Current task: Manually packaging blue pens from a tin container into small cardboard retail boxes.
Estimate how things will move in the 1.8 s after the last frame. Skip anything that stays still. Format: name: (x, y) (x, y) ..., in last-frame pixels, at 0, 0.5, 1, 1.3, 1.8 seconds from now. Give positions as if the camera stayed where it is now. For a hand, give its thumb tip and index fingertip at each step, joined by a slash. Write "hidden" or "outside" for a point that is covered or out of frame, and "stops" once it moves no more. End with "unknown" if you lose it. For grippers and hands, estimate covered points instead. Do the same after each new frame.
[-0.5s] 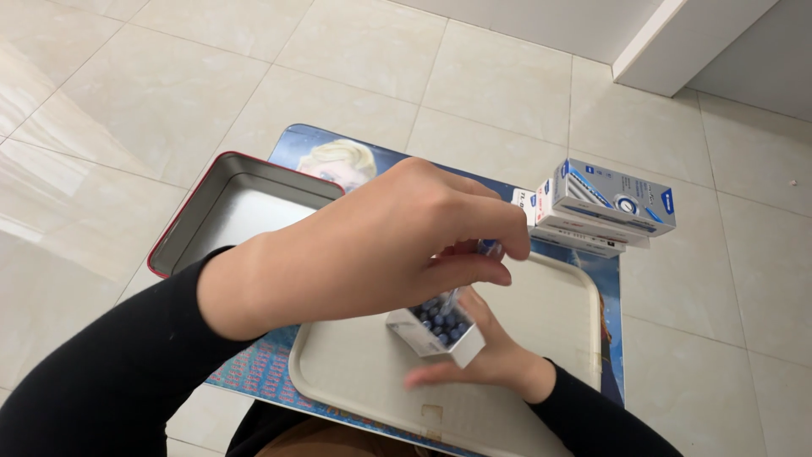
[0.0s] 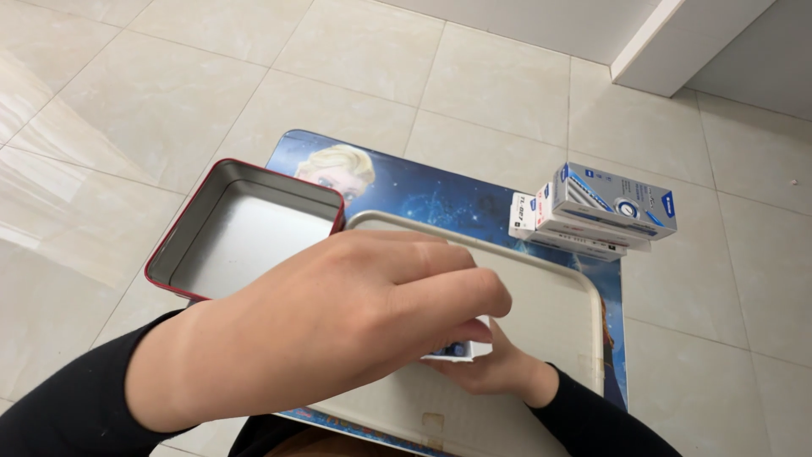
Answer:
open white cardboard pen box: (453, 348) (433, 319) (437, 327) (437, 337) (432, 315)
left hand: (481, 315)/(462, 318) (425, 327)/(446, 295) (415, 328)/(401, 327) (387, 329)/(380, 347) (409, 303)/(407, 300)
right hand: (420, 348)/(434, 314) (423, 343)/(429, 298) (419, 354)/(424, 302) (415, 363)/(419, 309) (424, 344)/(444, 268)

